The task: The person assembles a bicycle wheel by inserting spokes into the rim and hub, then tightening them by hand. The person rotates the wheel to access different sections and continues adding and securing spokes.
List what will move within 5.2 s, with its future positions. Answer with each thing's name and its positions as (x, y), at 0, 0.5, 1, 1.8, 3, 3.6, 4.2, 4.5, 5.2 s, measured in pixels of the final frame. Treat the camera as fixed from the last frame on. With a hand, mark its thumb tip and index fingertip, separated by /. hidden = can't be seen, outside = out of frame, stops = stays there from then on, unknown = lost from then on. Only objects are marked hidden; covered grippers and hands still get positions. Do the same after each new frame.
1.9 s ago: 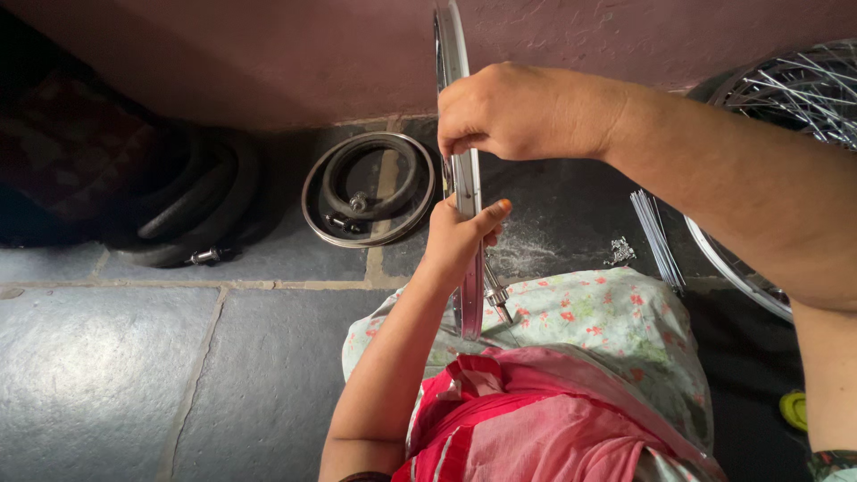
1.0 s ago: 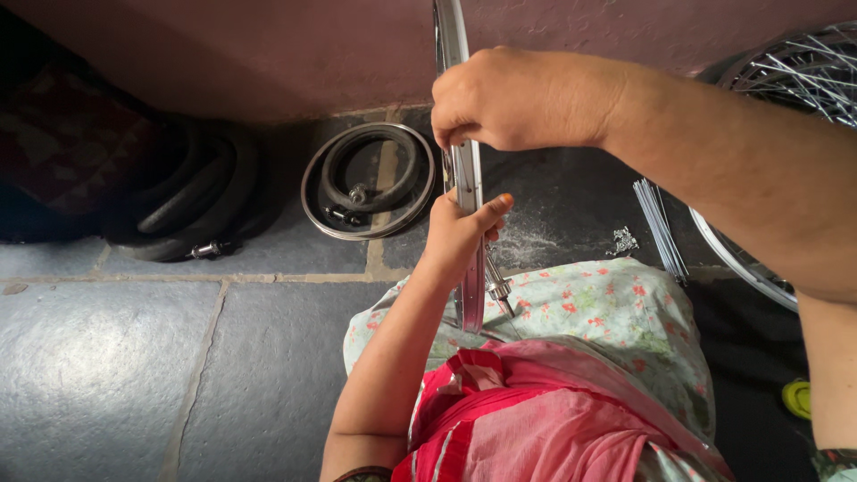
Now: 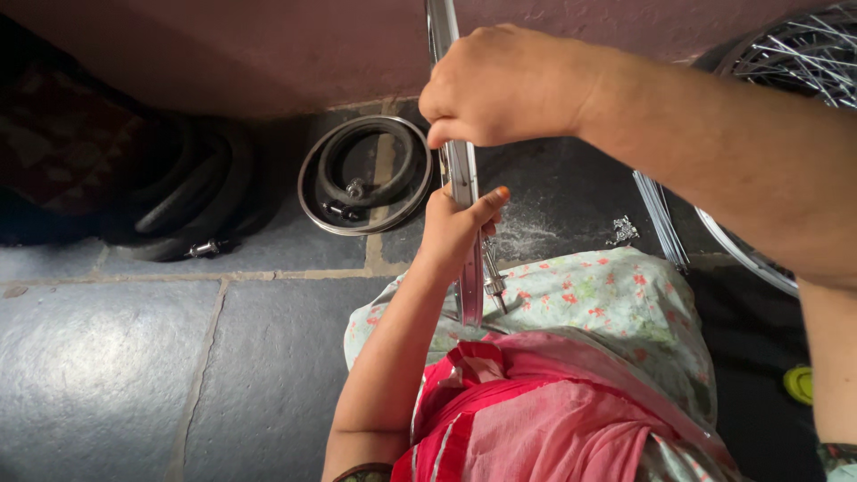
silver bicycle wheel rim: (461, 161) (454, 170) (446, 182) (435, 173) (404, 158) (442, 138) (459, 163) (463, 169) (445, 181)
chrome wheel hub with spokes: (493, 281) (486, 278) (483, 272) (476, 259) (479, 201) (491, 210) (501, 199) (499, 193) (485, 187)
thin steel spoke: hidden hidden hidden hidden (487, 257) (507, 206) (528, 232) (566, 221) hidden
left hand: (504, 192)/(490, 206) (497, 197)/(482, 208) (489, 198)/(481, 210) (478, 180)/(469, 199) (413, 82)/(364, 66) (474, 178)/(461, 166) (484, 247)/(464, 196) (488, 245)/(476, 213) (470, 248)/(455, 243)
right hand: (436, 144)/(459, 125) (433, 149)/(472, 130) (419, 156)/(421, 132) (502, 258)/(508, 254) (509, 203)/(492, 195) (515, 216)/(510, 204) (529, 223)/(520, 216) (524, 205)/(519, 195) (487, 197)/(480, 192)

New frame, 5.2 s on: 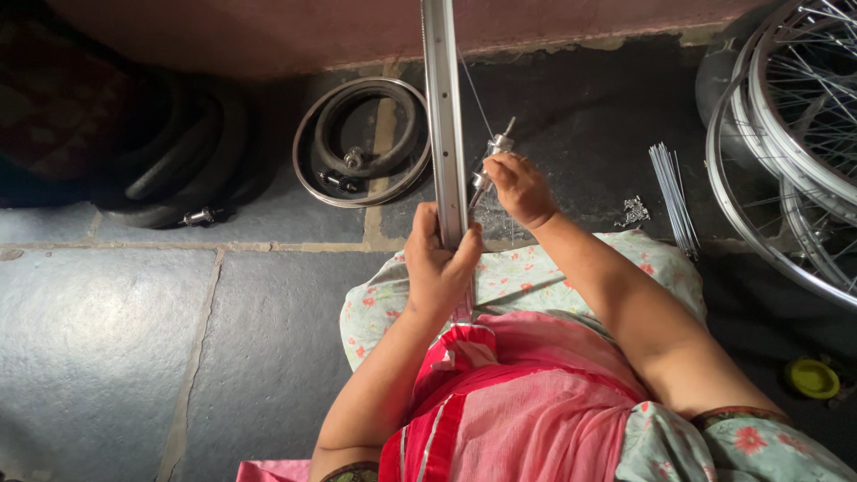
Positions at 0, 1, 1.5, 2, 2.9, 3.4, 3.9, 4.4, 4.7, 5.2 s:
silver bicycle wheel rim: (449, 154) (454, 161) (404, 159) (361, 164) (352, 186) (409, 158) (424, 125) (429, 131) (427, 130) (425, 123)
chrome wheel hub with spokes: (491, 161) (516, 162) (472, 197) (454, 193) (449, 195) (462, 177) hidden hidden hidden hidden
thin steel spoke: hidden hidden (426, 208) (388, 205) (416, 236) hidden hidden hidden hidden hidden
small metal spoke nipple: hidden hidden hidden hidden hidden (493, 170) (416, 190) (417, 195) (418, 198) (419, 203)
left hand: (473, 227)/(456, 221) (478, 227)/(453, 208) (434, 228)/(424, 179) (398, 230)/(384, 184) (406, 266)/(385, 235) (444, 203)/(427, 186) (461, 196)/(440, 174) (465, 204)/(447, 185) (461, 207)/(439, 192) (461, 213)/(437, 176)
right hand: (493, 170)/(486, 165) (515, 170)/(507, 168) (468, 208)/(465, 190) (627, 194)/(619, 189) (632, 220)/(631, 216) (508, 182)/(507, 173) (430, 196)/(415, 185) (438, 205)/(417, 199) (428, 209)/(406, 191) (421, 225)/(424, 162)

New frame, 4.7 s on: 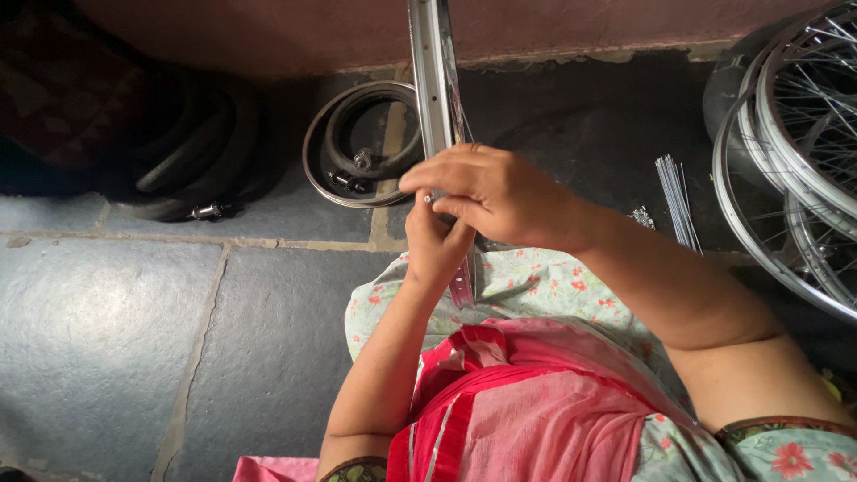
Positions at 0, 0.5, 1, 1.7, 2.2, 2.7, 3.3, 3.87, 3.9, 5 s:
silver bicycle wheel rim: (438, 134) (436, 127) (436, 146) (418, 163) (418, 166) (427, 147) (413, 125) (453, 145) (456, 145) (457, 176)
chrome wheel hub with spokes: hidden hidden hidden (481, 186) (480, 187) (474, 168) (448, 117) (488, 150) (489, 154) (482, 155)
thin steel spoke: hidden hidden hidden hidden hidden (480, 209) (472, 202) (505, 227) (506, 227) (487, 191)
small metal spoke nipple: (428, 198) (430, 203) (427, 211) (401, 219) (401, 224) hidden hidden hidden hidden hidden
left hand: (468, 211)/(447, 195) (468, 216)/(446, 180) (473, 211)/(468, 201) (449, 218)/(431, 188) (449, 220)/(438, 198) (454, 151)/(439, 132) (450, 213)/(437, 182) (477, 220)/(469, 187) (478, 220)/(470, 189) (490, 233)/(463, 233)
right hand: (438, 209)/(418, 191) (430, 225)/(437, 163) (426, 216)/(431, 164) (514, 168)/(520, 161) (488, 230)/(492, 207) (474, 229)/(473, 230) (475, 228)/(475, 238) (510, 250)/(505, 255) (514, 252)/(508, 256) (474, 198)/(458, 203)

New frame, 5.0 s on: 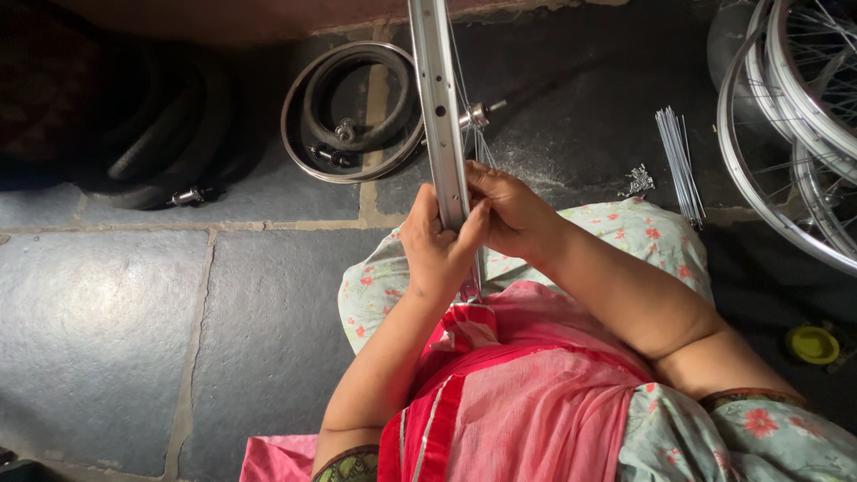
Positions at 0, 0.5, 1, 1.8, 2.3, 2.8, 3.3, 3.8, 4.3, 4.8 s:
silver bicycle wheel rim: (445, 145) (440, 145) (406, 142) (441, 137) (479, 139) (495, 132) (485, 132) (469, 135) (456, 117) (456, 126)
chrome wheel hub with spokes: (470, 119) (473, 130) (466, 126) (473, 115) (498, 120) (472, 131) (467, 131) (491, 119) stops
thin steel spoke: (478, 158) (474, 169) (453, 185) hidden hidden hidden hidden hidden hidden hidden
small metal spoke nipple: hidden hidden hidden hidden (493, 189) (491, 188) (479, 196) (468, 205) (457, 212) (437, 216)
left hand: (483, 204)/(454, 205) (478, 230)/(474, 172) (452, 254)/(449, 228) (476, 232)/(473, 189) (501, 215)/(495, 181) (513, 205)/(505, 169) (513, 201)/(500, 169) (496, 212)/(486, 182) (489, 213)/(480, 178) (493, 218)/(479, 189)
right hand: (465, 166)/(448, 172) (488, 188)/(471, 195) (642, 187)/(641, 179) (608, 165)/(611, 162) (504, 200)/(502, 186) (511, 193)/(495, 181) (496, 205)/(487, 198) (461, 212)/(471, 189) (460, 225)/(465, 194) (458, 220)/(465, 202)

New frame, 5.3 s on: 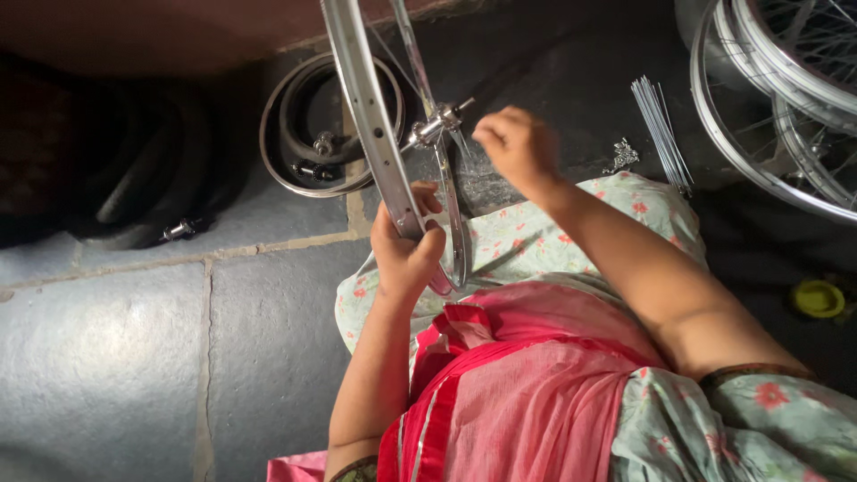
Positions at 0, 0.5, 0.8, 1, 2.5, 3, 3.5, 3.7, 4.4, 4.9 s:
silver bicycle wheel rim: (382, 141) (385, 140) (406, 127) (398, 90) (425, 146) (399, 151) (409, 148) (421, 146) stops
chrome wheel hub with spokes: (434, 127) (440, 128) (446, 112) (437, 79) (446, 127) (444, 124) (471, 108) (476, 110) (474, 113) (468, 119)
thin steel spoke: hidden hidden hidden (466, 130) (453, 145) (448, 176) (450, 176) (454, 176) (459, 181) (459, 181)
left hand: (432, 227)/(428, 192) (441, 232)/(437, 200) (448, 188)/(440, 163) (410, 95)/(376, 47) (460, 212)/(439, 218) (444, 212)/(432, 209) (448, 213)/(429, 228) (457, 212)/(433, 235) stops
right hand: (475, 129)/(483, 127) (455, 136)/(470, 143) (467, 133)/(471, 130) (468, 144)/(467, 136) (458, 174)/(445, 166) (453, 169)/(431, 160) (461, 166)/(439, 156) (465, 163)/(447, 154) (468, 173)/(446, 162) (458, 181)/(445, 173)

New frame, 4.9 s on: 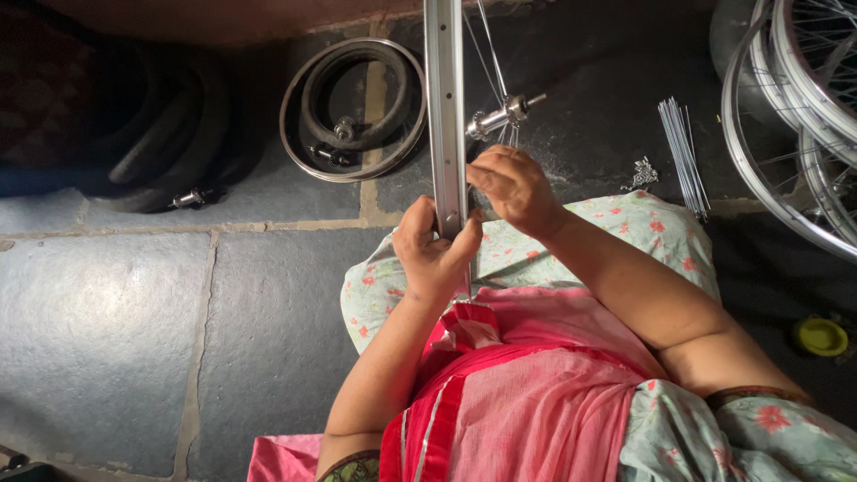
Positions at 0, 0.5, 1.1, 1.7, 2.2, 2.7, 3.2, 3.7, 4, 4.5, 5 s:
silver bicycle wheel rim: (447, 147) (432, 151) (330, 127) (349, 126) (428, 126) (464, 121) (466, 121) (471, 126) (461, 142) (443, 138) (437, 135)
chrome wheel hub with spokes: (495, 119) (475, 126) (445, 115) (444, 115) (455, 99) (459, 104) (448, 110) (450, 112) (479, 103) (466, 103) (462, 105)
thin steel spoke: (477, 181) (473, 156) (416, 181) (424, 175) hidden hidden hidden hidden hidden hidden hidden
small metal spoke nipple: hidden hidden hidden hidden hidden (460, 186) (459, 196) (475, 206) (467, 210) (455, 215) (443, 221)
left hand: (472, 212)/(445, 229) (460, 255)/(468, 216) (399, 250)/(400, 230) (419, 248)/(422, 219) (466, 202)/(464, 168) (488, 192)/(479, 171) (496, 194)/(483, 175) (495, 205)/(485, 185) (492, 210)/(481, 189) (482, 207)/(469, 188) (473, 213)/(461, 193)
right hand: (475, 180)/(464, 171) (478, 199)/(468, 190) (643, 176)/(640, 167) (641, 173)/(646, 167) (526, 169)/(531, 163) (467, 195)/(472, 185) (468, 202)/(473, 196) (472, 214)/(473, 196) (480, 223)/(458, 209) (455, 220)/(449, 207) (444, 233)/(443, 206)

